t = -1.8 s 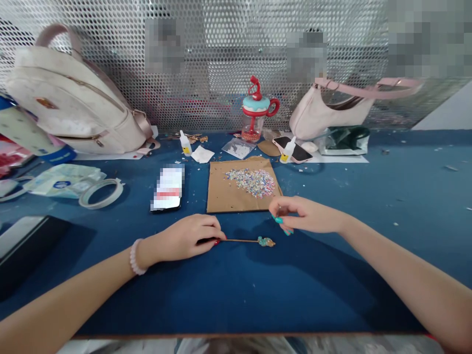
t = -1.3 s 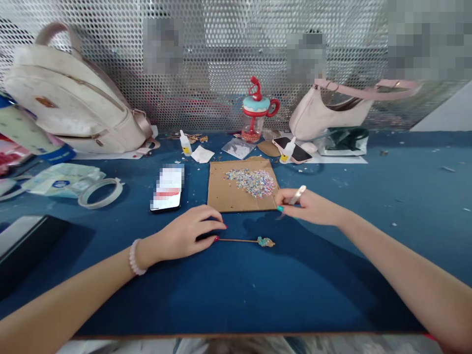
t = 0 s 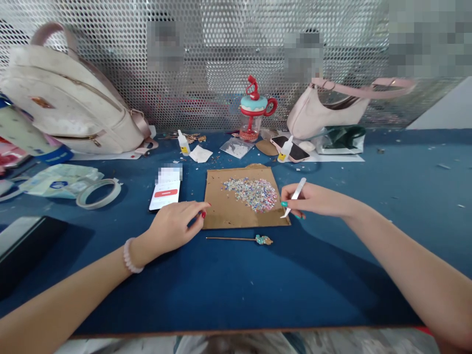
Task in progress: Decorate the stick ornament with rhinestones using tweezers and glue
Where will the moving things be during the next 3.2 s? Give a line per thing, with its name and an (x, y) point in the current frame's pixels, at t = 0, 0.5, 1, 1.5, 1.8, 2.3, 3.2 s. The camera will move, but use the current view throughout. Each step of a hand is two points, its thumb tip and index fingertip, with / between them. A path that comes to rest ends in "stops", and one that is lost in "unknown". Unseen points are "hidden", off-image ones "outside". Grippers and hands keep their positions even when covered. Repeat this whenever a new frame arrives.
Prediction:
metal tweezers: (294, 198) (282, 193) (276, 194) (279, 192) (282, 188) (282, 190) (280, 201)
stick ornament with turquoise head: (243, 239) (243, 240) (239, 237) (227, 217) (220, 245) stops
cardboard tray of rhinestones: (244, 197) (244, 196) (244, 196) (244, 196) (244, 196) (245, 205) (243, 221)
left hand: (201, 214)/(208, 206) (220, 239)/(216, 239) (215, 234)/(211, 238) (204, 220)/(203, 221) (208, 221)/(212, 199) (204, 215)/(208, 198) (214, 235)/(223, 215)
right hand: (284, 206)/(289, 209) (271, 199)/(272, 198) (264, 198)/(266, 199) (268, 195)/(269, 197) (270, 191)/(272, 193) (272, 193)/(276, 197) (269, 209)/(272, 211)

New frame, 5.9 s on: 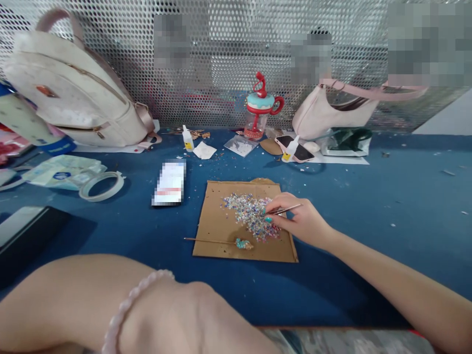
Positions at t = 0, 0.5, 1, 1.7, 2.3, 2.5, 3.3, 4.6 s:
metal tweezers: (280, 211) (282, 202) (279, 205) (278, 205) (277, 205) (278, 206) (267, 235) (266, 233)
stick ornament with turquoise head: (223, 243) (223, 243) (223, 243) (234, 243) stops
right hand: (268, 214)/(267, 214) (272, 205)/(269, 207) (269, 209)/(269, 211) (269, 209)/(267, 213) (268, 210)/(267, 215) (269, 210)/(268, 214) (255, 238)/(260, 241) (254, 239)/(260, 241)

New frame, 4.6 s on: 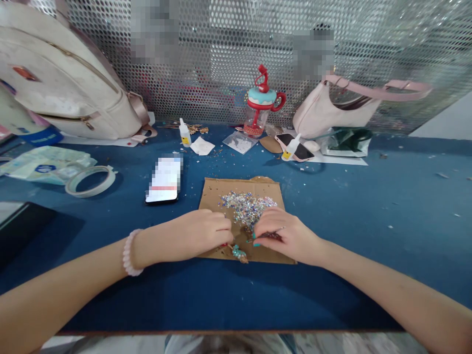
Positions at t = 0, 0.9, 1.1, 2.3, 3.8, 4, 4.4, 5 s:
metal tweezers: (265, 234) (272, 215) (272, 221) (278, 218) (278, 218) (278, 218) (278, 219) (275, 227)
stick ornament with turquoise head: (229, 246) (230, 246) (230, 245) (235, 239) (236, 238) (236, 238) (236, 238) (233, 246)
left hand: (225, 240)/(227, 245) (224, 239)/(225, 242) (224, 238)/(225, 239) (221, 233)/(226, 235) (223, 234)/(227, 236) (223, 234)/(227, 235) (223, 234)/(226, 235) (222, 239)/(228, 240)
right hand: (253, 240)/(258, 242) (263, 217)/(262, 221) (260, 224)/(264, 229) (267, 222)/(271, 229) (267, 223)/(271, 228) (266, 222)/(271, 228) (267, 223)/(272, 228) (262, 238)/(266, 242)

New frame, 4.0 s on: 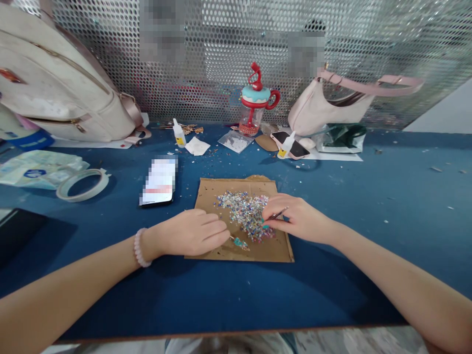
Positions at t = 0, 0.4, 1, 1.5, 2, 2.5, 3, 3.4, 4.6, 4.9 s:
metal tweezers: (274, 216) (274, 217) (271, 226) (270, 232) (269, 237) stops
right hand: (262, 221)/(268, 227) (263, 222)/(268, 227) (258, 237)/(262, 241) (257, 242)/(261, 244) (256, 247)/(261, 248) (256, 248)/(260, 249) (255, 249)/(260, 249) stops

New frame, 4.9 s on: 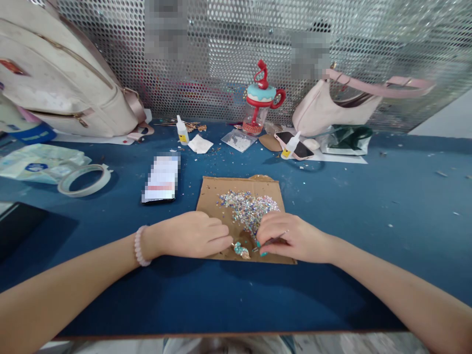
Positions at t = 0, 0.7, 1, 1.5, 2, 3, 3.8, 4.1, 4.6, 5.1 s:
metal tweezers: (271, 240) (270, 242) (270, 242) (267, 239) (264, 242) (271, 231) (289, 232) (288, 227) (285, 229) (284, 236)
stick ornament with turquoise head: (233, 245) (233, 245) (233, 245) (235, 246) (235, 246) (234, 246) (238, 255) stops
left hand: (223, 242)/(223, 242) (223, 241)/(223, 242) (224, 242)/(223, 242) (224, 242)/(224, 242) (224, 243)/(225, 242) (221, 242)/(226, 242) (228, 251)/(229, 251) (229, 253)/(231, 251) stops
right hand: (257, 253)/(262, 252) (257, 252)/(260, 252) (257, 253)/(260, 252) (254, 249)/(257, 250) (251, 251)/(255, 252) (259, 236)/(262, 239) (274, 236)/(271, 238) (276, 230)/(273, 232) (276, 232)/(275, 233) (275, 236)/(271, 240)

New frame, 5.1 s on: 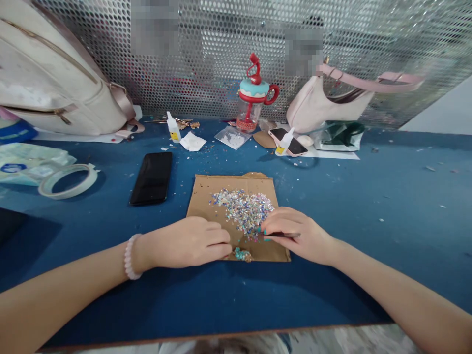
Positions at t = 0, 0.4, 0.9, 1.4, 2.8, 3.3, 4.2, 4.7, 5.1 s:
metal tweezers: (277, 234) (280, 236) (301, 184) (298, 186) (291, 188) (293, 191) (292, 194) (289, 199) (291, 199)
stick ornament with turquoise head: (233, 253) (233, 253) (232, 253) (233, 253) (220, 254) stops
cardboard tray of rhinestones: (235, 215) (235, 215) (235, 215) (235, 215) (234, 216) (236, 221) (237, 222) (235, 229) (236, 229)
left hand: (225, 252)/(227, 250) (226, 253)/(227, 250) (225, 252)/(225, 250) (226, 252)/(226, 251) (207, 194)/(207, 177) (207, 194)/(206, 180) (204, 197)/(205, 182) stops
right hand: (268, 234)/(264, 238) (269, 235)/(266, 239) (298, 187)/(295, 188) (295, 190)/(289, 188) (283, 196)/(282, 193) (283, 198)/(282, 196) (281, 201)/(281, 200) (280, 206)/(281, 205) (281, 209)/(281, 206)

